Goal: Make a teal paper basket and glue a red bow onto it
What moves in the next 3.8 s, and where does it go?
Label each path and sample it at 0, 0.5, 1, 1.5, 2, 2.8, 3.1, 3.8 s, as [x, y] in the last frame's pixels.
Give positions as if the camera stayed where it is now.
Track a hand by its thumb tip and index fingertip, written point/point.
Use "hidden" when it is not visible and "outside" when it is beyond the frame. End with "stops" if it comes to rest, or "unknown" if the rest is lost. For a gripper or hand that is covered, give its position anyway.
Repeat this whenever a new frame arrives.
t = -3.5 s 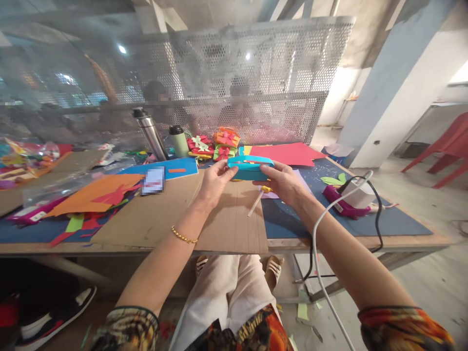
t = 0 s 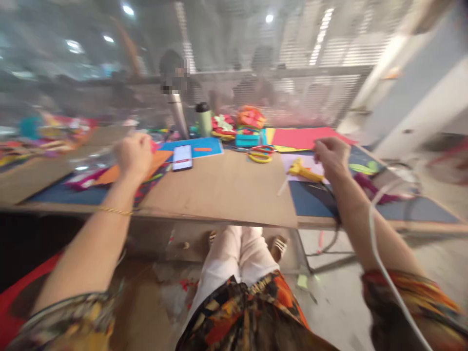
red paper bow: [153, 147] [260, 177] [252, 184] [253, 182] stops
yellow glue gun: [304, 172] [307, 171] [302, 169] [308, 150] [288, 120] [290, 151] [284, 159] [276, 168]
left hand: [152, 135]/[158, 146] [262, 183]/[260, 177] [240, 201]/[245, 190] [258, 206]/[253, 187] [245, 154]/[245, 158] [246, 178]/[246, 184] [237, 167]/[244, 176] [239, 173]/[244, 186]
right hand: [314, 142]/[313, 147] [314, 166]/[313, 170] [305, 177]/[313, 176] [317, 159]/[319, 163] [289, 138]/[292, 138] [288, 164]/[288, 166] [280, 169]/[283, 174] [273, 174]/[295, 188]

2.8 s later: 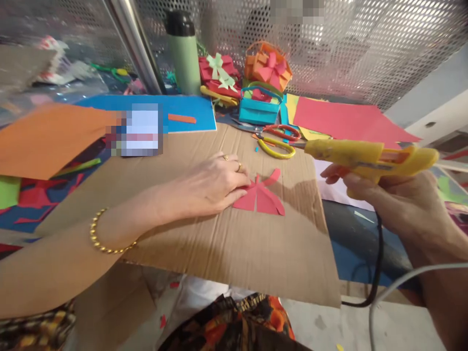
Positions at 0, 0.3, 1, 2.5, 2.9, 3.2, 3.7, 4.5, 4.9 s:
yellow glue gun: [369, 159] [345, 173] [311, 184] [302, 185] [302, 185] [302, 183] [303, 184] [307, 182] [307, 183]
left hand: [248, 187]/[247, 193] [234, 167]/[244, 180] [236, 177]/[242, 197] unknown
right hand: [336, 177]/[333, 179] [326, 191]/[318, 192] [308, 200]/[333, 217] [300, 200]/[336, 214] [302, 201]/[336, 217] [302, 200]/[335, 215] [302, 200]/[332, 216] [298, 199]/[325, 216] [297, 201]/[323, 215]

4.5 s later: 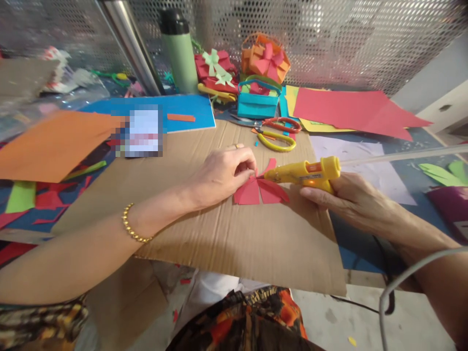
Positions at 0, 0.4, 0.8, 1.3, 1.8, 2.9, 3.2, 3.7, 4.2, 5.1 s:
left hand: [247, 168]/[251, 173] [226, 154]/[211, 163] [234, 166]/[230, 166] [242, 168]/[246, 169] [250, 171]/[255, 177] [254, 171]/[252, 179] stops

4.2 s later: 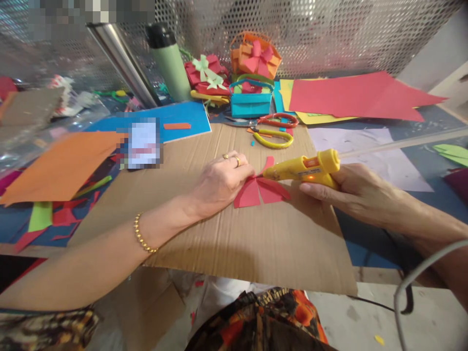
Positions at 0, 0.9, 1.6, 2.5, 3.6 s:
left hand: [249, 171]/[252, 179] [248, 170]/[251, 179] [235, 166]/[251, 175] [226, 160]/[250, 156] [250, 176]/[252, 171]
right hand: [296, 185]/[325, 195] [297, 187]/[328, 198] [294, 187]/[318, 197] [296, 187]/[315, 196] [291, 189]/[322, 199]

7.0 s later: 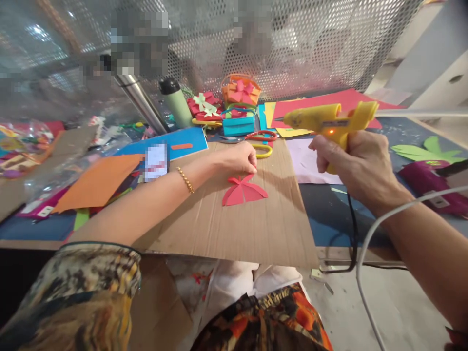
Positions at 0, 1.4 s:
left hand: [249, 172]/[252, 171] [220, 172]/[234, 157]

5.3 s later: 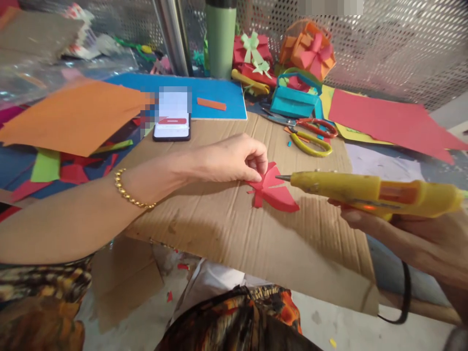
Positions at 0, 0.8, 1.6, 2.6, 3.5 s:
yellow glue gun: [373, 194] hidden [323, 202] [330, 203] [332, 201]

